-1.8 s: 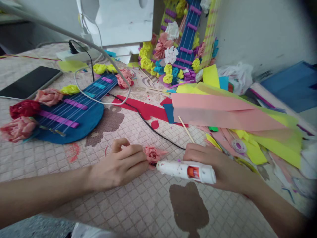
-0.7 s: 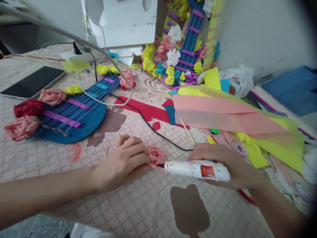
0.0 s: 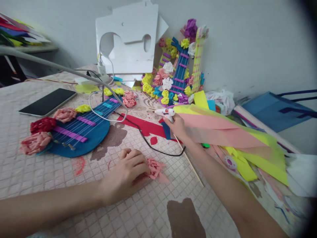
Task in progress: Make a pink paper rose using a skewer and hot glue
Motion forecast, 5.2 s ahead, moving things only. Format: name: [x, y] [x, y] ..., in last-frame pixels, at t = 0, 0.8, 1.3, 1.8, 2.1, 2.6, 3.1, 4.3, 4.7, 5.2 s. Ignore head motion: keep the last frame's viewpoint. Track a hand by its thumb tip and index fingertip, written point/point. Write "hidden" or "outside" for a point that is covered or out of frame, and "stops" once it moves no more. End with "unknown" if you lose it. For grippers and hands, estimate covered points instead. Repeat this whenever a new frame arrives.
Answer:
left hand: [150, 175]/[149, 178] [151, 174]/[150, 176] [151, 174]/[152, 175] [149, 171]/[157, 159] stops
right hand: [166, 118]/[167, 116] [165, 167]/[166, 149] [160, 176]/[159, 159] [161, 175]/[158, 159] [161, 175]/[159, 158] [162, 173]/[159, 159] [177, 168]/[173, 170] [164, 173]/[161, 164] [164, 174]/[161, 163] [163, 176]/[157, 170]

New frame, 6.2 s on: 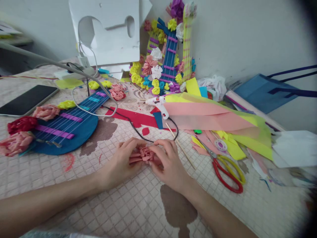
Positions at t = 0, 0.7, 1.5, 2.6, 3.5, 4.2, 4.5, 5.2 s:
pink paper rose: [146, 154] [147, 155] [147, 154] [147, 154] [147, 152] [156, 155] stops
wooden skewer: [179, 145] [179, 145] [177, 139] [173, 146] [170, 139] [174, 147] [161, 148] [157, 149]
left hand: [141, 161]/[147, 149] [141, 160]/[147, 148] [142, 158]/[146, 147] [144, 158]/[144, 146] [142, 157]/[144, 145] [154, 160]/[154, 148] [152, 161]/[154, 148] [148, 161]/[153, 148]
right hand: [153, 161]/[148, 151] [174, 145]/[170, 140] [185, 145]/[184, 147] [173, 148]/[170, 145] [170, 144]/[170, 142] [169, 153]/[171, 151] [162, 161]/[162, 152] [161, 160]/[160, 154]

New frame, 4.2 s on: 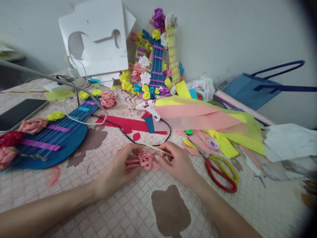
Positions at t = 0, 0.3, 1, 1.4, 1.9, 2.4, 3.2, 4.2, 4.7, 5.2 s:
wooden skewer: [159, 150] [147, 153] [145, 154] [155, 148] [144, 155] [145, 155] [154, 148] [160, 149] [151, 151] [152, 149]
right hand: [159, 157]/[160, 154] [152, 166]/[151, 157] [151, 165]/[150, 158] [158, 156]/[158, 153] [150, 166]/[147, 156] [150, 167]/[147, 155] [158, 157]/[156, 147] [162, 152]/[162, 154] [157, 154]/[154, 155] [155, 154]/[153, 156]

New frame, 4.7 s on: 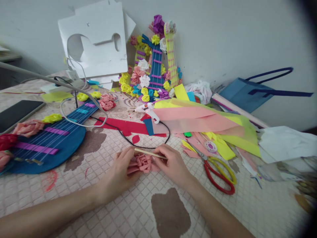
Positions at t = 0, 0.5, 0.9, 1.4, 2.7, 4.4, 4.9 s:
wooden skewer: [152, 154] [152, 153] [163, 151] [157, 152] [162, 150] [165, 148] [167, 150]
left hand: [140, 170]/[142, 160] [139, 170]/[144, 158] [137, 170]/[145, 156] [139, 169]/[143, 156] [139, 168]/[141, 152] [126, 138]/[130, 141] unknown
right hand: [157, 158]/[155, 158] [155, 157]/[153, 159] [161, 152]/[160, 156] [157, 157]/[155, 157] [163, 157]/[162, 155] [167, 152]/[166, 155] [166, 152]/[166, 156]

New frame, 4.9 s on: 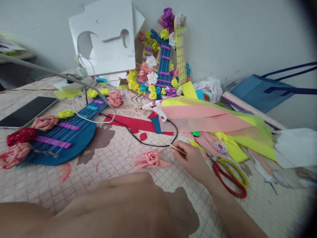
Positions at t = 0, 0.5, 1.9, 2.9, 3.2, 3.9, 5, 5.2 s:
pink paper rose: [151, 159] [151, 159] [149, 158] [145, 159] stops
wooden skewer: [175, 148] [176, 148] [160, 155] [155, 174] [150, 178] [149, 179] [178, 172] [178, 171]
right hand: [175, 151]/[174, 154] [174, 152]/[172, 151] [170, 158]/[170, 162] [161, 175]/[158, 175] [158, 178]/[158, 182] [153, 180]/[154, 184] [146, 178]/[145, 183] [147, 177]/[146, 184]

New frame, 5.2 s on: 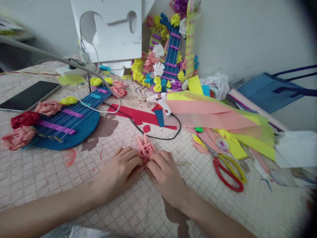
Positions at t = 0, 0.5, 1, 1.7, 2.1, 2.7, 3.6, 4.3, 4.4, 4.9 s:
wooden skewer: [180, 163] [181, 165] [181, 166] [182, 165] [182, 161] [181, 162] [157, 168] [181, 170] stops
right hand: [149, 167]/[148, 173] [149, 167]/[146, 170] [150, 166]/[148, 171] [149, 165]/[148, 168] [151, 163]/[149, 167] [150, 164]/[147, 166] [167, 168]/[169, 173] [148, 166]/[146, 171] [148, 166]/[147, 171] [148, 165]/[147, 174]

